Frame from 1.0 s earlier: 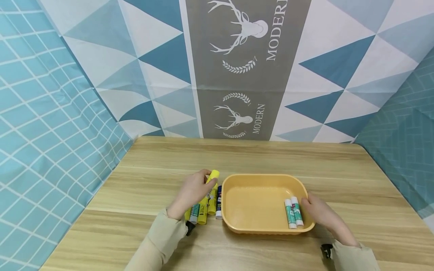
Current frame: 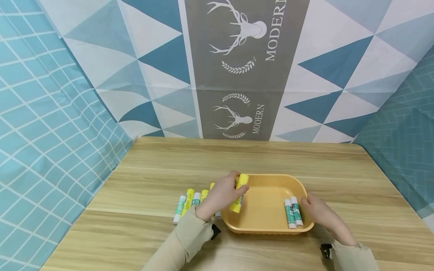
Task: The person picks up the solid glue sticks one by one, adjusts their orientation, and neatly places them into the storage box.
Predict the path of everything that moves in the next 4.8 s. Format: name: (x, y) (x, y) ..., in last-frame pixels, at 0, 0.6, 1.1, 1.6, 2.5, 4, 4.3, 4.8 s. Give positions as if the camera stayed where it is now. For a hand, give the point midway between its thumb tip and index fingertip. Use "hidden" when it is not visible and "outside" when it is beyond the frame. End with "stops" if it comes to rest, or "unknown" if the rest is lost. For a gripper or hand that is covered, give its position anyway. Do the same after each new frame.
yellow glue stick: (239, 193) (255, 199) (267, 199) (274, 201) (278, 206) (283, 214) stops
left hand: (241, 183) (258, 192) (268, 187) (277, 192) (276, 196) (281, 207) (282, 201) (278, 193)

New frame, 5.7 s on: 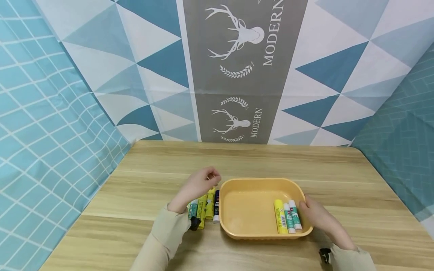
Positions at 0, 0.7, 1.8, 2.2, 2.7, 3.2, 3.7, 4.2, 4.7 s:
light green and white glue stick: (178, 213) (178, 213) (177, 213) (171, 211) (171, 201) (178, 190) (195, 186) (207, 182) (221, 184)
left hand: (216, 180) (176, 195) (173, 209) (170, 204) (170, 194) (177, 182) (194, 178) (204, 179) (216, 181)

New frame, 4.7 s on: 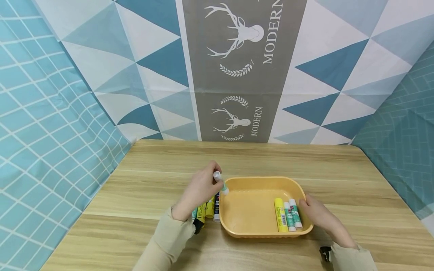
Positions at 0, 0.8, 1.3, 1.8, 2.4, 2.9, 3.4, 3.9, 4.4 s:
light green and white glue stick: (221, 183) (243, 188) (253, 192) (260, 195) hidden hidden hidden hidden (271, 212)
left hand: (216, 180) (237, 188) (249, 191) (261, 197) (265, 211) (270, 222) (269, 222) (272, 226) (279, 233)

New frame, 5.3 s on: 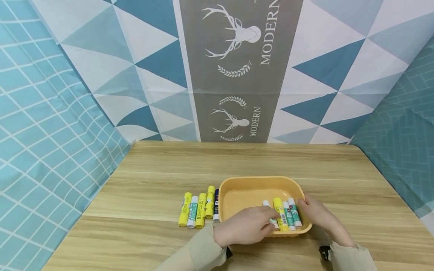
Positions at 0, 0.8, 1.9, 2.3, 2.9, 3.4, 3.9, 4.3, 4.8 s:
yellow glue stick: (185, 209) (185, 209) (185, 209) (185, 208) (184, 208) (183, 200) (181, 186) (180, 188) (189, 192)
left hand: (276, 226) (226, 196) (180, 208) (180, 216) (178, 219) (173, 210) (171, 192) (174, 188) (183, 190)

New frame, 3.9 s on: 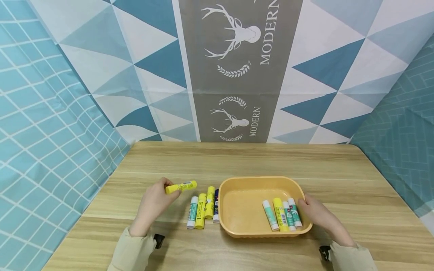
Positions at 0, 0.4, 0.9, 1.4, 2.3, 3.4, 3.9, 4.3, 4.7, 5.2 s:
yellow glue stick: (181, 187) (180, 189) (189, 192) (200, 192) (226, 191) (254, 203) (257, 214) (261, 214) (265, 214) (265, 214)
left hand: (170, 192) (173, 189) (183, 190) (198, 186) (225, 183) (255, 190) (256, 200) (259, 203) stops

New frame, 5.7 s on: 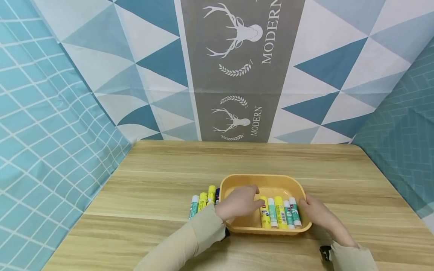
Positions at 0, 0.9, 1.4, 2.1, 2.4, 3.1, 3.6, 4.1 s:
left hand: (258, 199) (213, 186) (194, 192) (191, 205) (193, 205) (192, 208) (191, 206) (193, 196)

